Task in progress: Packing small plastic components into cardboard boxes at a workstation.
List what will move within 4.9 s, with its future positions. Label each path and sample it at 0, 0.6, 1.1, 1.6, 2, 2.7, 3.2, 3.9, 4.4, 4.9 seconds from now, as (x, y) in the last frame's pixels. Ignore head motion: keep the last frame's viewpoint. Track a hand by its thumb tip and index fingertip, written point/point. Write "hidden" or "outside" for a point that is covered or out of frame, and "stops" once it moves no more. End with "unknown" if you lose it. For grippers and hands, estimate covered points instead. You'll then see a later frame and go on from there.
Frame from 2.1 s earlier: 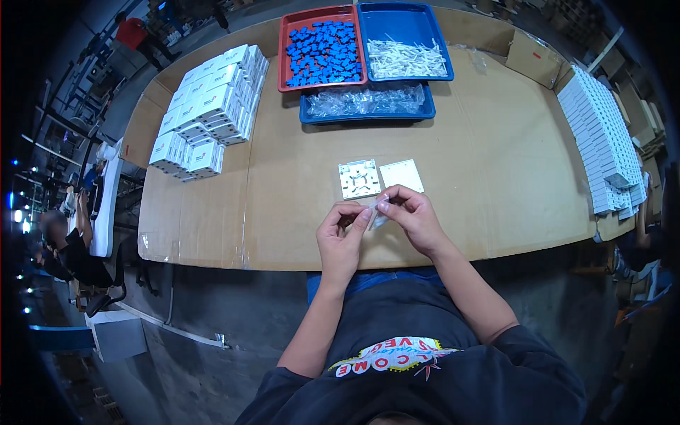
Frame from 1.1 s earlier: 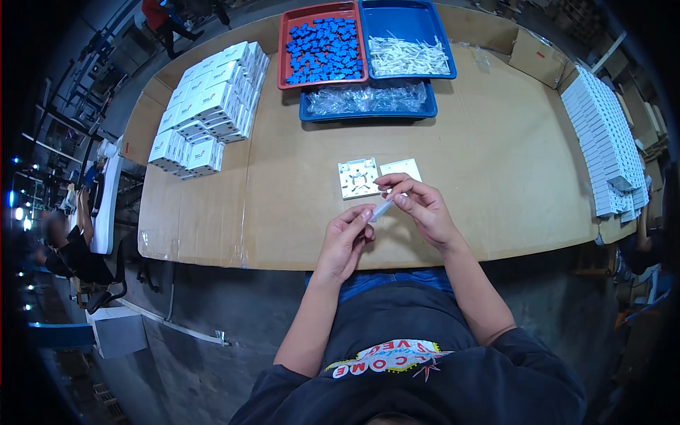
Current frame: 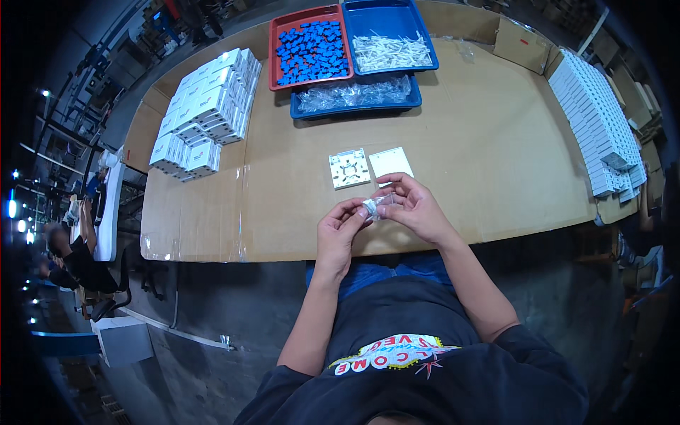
small clear plastic bag of parts: (376, 207) (371, 211) (370, 209) (354, 178) (349, 171) (352, 173) stops
left hand: (362, 211)/(363, 202) (361, 216)/(357, 207) (360, 213)/(360, 202) (345, 183)/(346, 174) (337, 176)/(338, 169) (347, 188)/(343, 176) (352, 195)/(345, 180) (355, 197)/(338, 161) stops
right hand: (381, 210)/(377, 181) (374, 216)/(371, 193) (378, 206)/(370, 194) (367, 177)/(363, 170) (360, 170)/(357, 163) (365, 175)/(368, 173) (367, 183)/(366, 179) (323, 40)/(323, 38) (312, 28)/(312, 24) (311, 26)/(311, 21)

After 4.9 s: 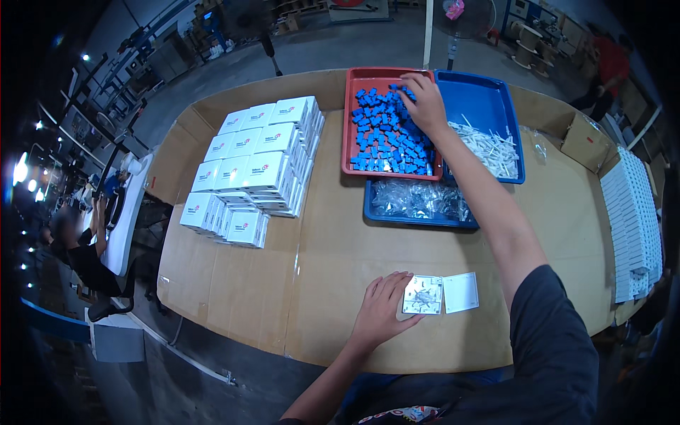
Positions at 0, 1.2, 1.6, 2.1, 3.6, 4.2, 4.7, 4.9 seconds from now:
small clear plastic bag of parts: (424, 297) (423, 313) (425, 319) hidden (424, 321) (419, 327) (399, 339) (415, 342)
white square plastic box base: (423, 294) (422, 310) (424, 316) (418, 319) (424, 318) (418, 324) (400, 338) (416, 342)
white square lid with logo: (460, 292) (460, 292) (460, 292) (460, 292) (461, 293) (476, 286) (473, 285) (478, 294)
small blue plastic connector: hidden (485, 294) (470, 305) (412, 309) (412, 306) (411, 308) (419, 340) (434, 344)
left hand: (422, 314)/(410, 278) (421, 330)/(403, 296) (422, 333)/(406, 297) (420, 337)/(407, 300) (426, 339)/(401, 299) (428, 337)/(398, 305) (366, 332)/(397, 312) (386, 330)/(426, 317)
right hand: (401, 94)/(403, 87) (494, 298)/(494, 270) (476, 312)/(462, 292) (414, 315)/(415, 304) (457, 304)/(453, 282) (479, 282)/(478, 279) (461, 296)/(478, 272) (471, 305)/(483, 269)

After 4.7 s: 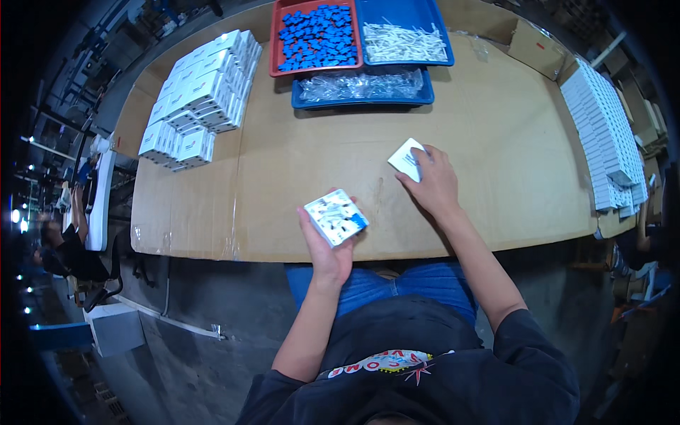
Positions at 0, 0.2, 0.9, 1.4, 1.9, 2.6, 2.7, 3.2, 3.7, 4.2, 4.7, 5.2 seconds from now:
small clear plastic bag of parts: (334, 218) (350, 217) (377, 224) (382, 224) (383, 227) (383, 230) (384, 229) hidden hidden hidden hidden hidden
white square plastic box base: (336, 218) (352, 218) (380, 224) (385, 225) (386, 231) (388, 233) (388, 232) (388, 233) (386, 231) (385, 232) (392, 235) (403, 231)
white square lid with logo: (409, 159) (405, 155) (421, 181) (394, 192) (388, 208) (388, 213) (389, 214) (391, 216) (392, 221) (391, 226) (397, 229) (414, 234)
small blue plastic connector: (359, 221) (375, 223) (399, 234) (405, 235) (406, 236) (407, 239) (407, 239) (407, 238) hidden hidden hidden hidden
left hand: (297, 211)/(330, 191) (317, 206)/(359, 192) (344, 205)/(394, 203) (352, 204)/(396, 202) (357, 208)/(394, 203) (362, 207)/(398, 207) (363, 206)/(399, 207) (366, 203)/(399, 205) (348, 200)/(387, 198) (345, 201)/(387, 195) (382, 215)/(397, 202) (402, 248)/(402, 218)
right hand: (402, 176)/(415, 150) (404, 171)/(412, 137) (449, 162)/(410, 155) (407, 195)/(381, 182) (392, 211)/(373, 201) (385, 217)/(369, 209) (384, 217)/(368, 210) (381, 219)/(368, 214) (387, 243)/(366, 206) (390, 270)/(364, 215) (397, 268)/(391, 177) (432, 229)/(420, 213)

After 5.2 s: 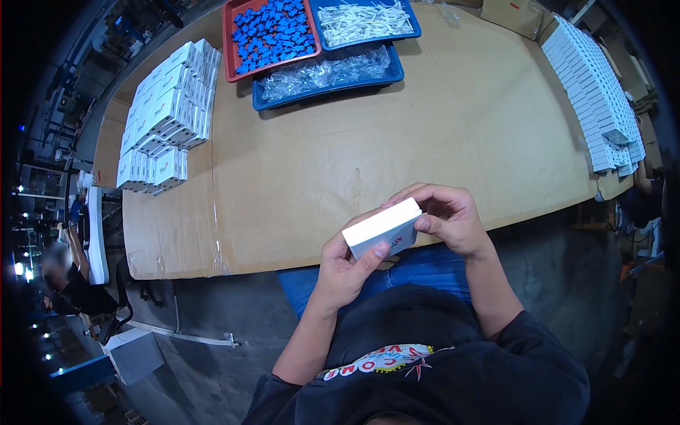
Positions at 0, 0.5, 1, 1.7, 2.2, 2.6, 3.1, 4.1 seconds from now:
left hand: (384, 246)/(381, 212) (370, 239)/(367, 210) (386, 246)/(363, 193) (379, 252)/(369, 220) (378, 250)/(370, 217) (377, 249)/(371, 219) (380, 243)/(370, 212) (378, 239)/(372, 219)
right hand: (414, 223)/(400, 205) (399, 232)/(391, 198) (392, 234)/(401, 176) (401, 242)/(394, 213) (399, 239)/(395, 213) (398, 239)/(393, 212) (396, 236)/(396, 212) (391, 235)/(385, 215)

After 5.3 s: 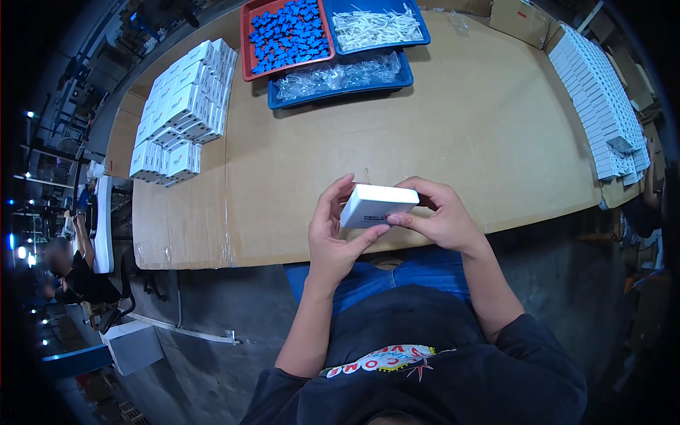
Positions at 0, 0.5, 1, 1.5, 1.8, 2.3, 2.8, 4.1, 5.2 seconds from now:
white square plastic box base: (378, 203) (376, 210) (385, 205) (385, 206) (382, 213) (392, 201) (385, 204) (388, 192) (488, 162)
white square lid with logo: (377, 212) (377, 216) (384, 213) (384, 214) (382, 221) (391, 211) (385, 203) (394, 194) (491, 168)
left hand: (381, 217)/(362, 186) (375, 224)/(367, 210) (377, 220)/(372, 207) (377, 224)/(371, 200) (375, 229)/(370, 216) (380, 225)/(371, 203) (365, 197)/(372, 207) (382, 232)/(371, 196) (375, 221)/(379, 214)
right hand: (393, 221)/(391, 198) (389, 222)/(387, 206) (392, 220)/(396, 205) (394, 221)/(391, 200) (393, 229)/(391, 208) (399, 220)/(403, 197) (400, 189)/(398, 194) (394, 225)/(410, 161) (476, 185)/(503, 153)

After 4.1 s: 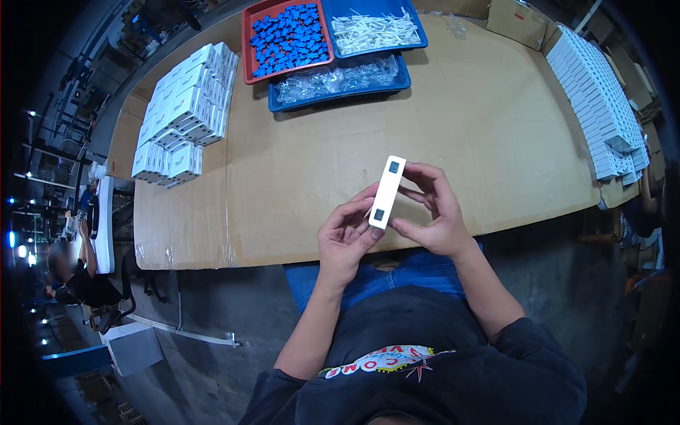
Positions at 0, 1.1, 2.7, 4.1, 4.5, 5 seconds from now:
white square plastic box base: (387, 192) (486, 164) (612, 151) hidden hidden hidden
white square lid with logo: (392, 194) (489, 170) (612, 153) hidden hidden hidden
left hand: (381, 232)/(370, 196) (374, 222)/(379, 215) (379, 216)/(379, 209) (346, 205)/(345, 197) (274, 192)/(270, 185) (284, 208)/(276, 197)
right hand: (392, 224)/(408, 163) (474, 187)/(501, 155) (601, 142)/(615, 150) (514, 170)/(513, 161) (361, 38)/(355, 33) (230, 26)/(226, 24)

